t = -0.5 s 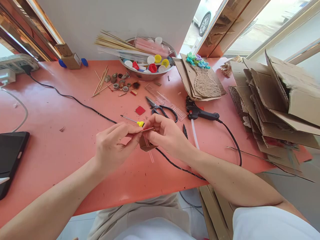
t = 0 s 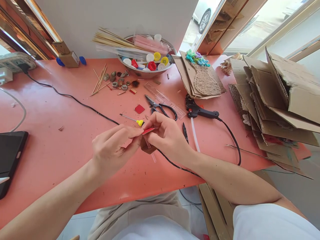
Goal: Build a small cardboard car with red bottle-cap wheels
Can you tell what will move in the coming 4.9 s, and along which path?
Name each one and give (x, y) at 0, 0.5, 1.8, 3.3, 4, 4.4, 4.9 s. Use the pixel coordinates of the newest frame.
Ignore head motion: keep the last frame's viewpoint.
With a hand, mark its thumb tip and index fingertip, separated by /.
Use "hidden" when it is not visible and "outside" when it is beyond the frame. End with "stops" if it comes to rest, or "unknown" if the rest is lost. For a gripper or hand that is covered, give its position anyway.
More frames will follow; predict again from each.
folded cardboard strip with a red end: (147, 142) (148, 142) (137, 153) (139, 122) (136, 127) stops
thin pink-striped plastic straw: (151, 151) (151, 153) (129, 163) (140, 121) (135, 126) (138, 123) (138, 125)
left hand: (135, 129)/(144, 138) (133, 130)/(146, 140) (155, 139)/(142, 144) (129, 121)/(129, 104) (128, 123)/(134, 112) (135, 126)/(139, 110) (137, 129)/(140, 115)
right hand: (145, 138)/(147, 131) (142, 140)/(148, 130) (149, 140)/(150, 142) (146, 127)/(140, 132) (138, 132)/(145, 143) (143, 126)/(151, 137) (139, 126)/(148, 138)

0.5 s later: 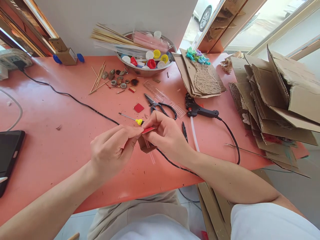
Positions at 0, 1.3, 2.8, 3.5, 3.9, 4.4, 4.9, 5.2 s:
folded cardboard strip with a red end: (147, 141) (136, 153) (137, 121) (134, 126) (138, 124) (137, 126) (135, 122) (137, 124)
thin pink-striped plastic straw: (150, 152) (128, 163) (139, 121) (134, 125) (136, 122) (136, 124) (146, 125) (141, 123)
left hand: (132, 130)/(144, 139) (154, 138)/(141, 143) (128, 120)/(128, 103) (126, 122)/(133, 111) (133, 125)/(138, 109) (136, 129)/(139, 114) (131, 114)/(138, 107) (131, 115)/(137, 110)
right hand: (141, 139)/(147, 129) (148, 140)/(149, 142) (145, 126)/(139, 131) (137, 132)/(144, 142) (142, 125)/(150, 136) (138, 126)/(148, 137) (139, 129)/(139, 114) (145, 130)/(142, 124)

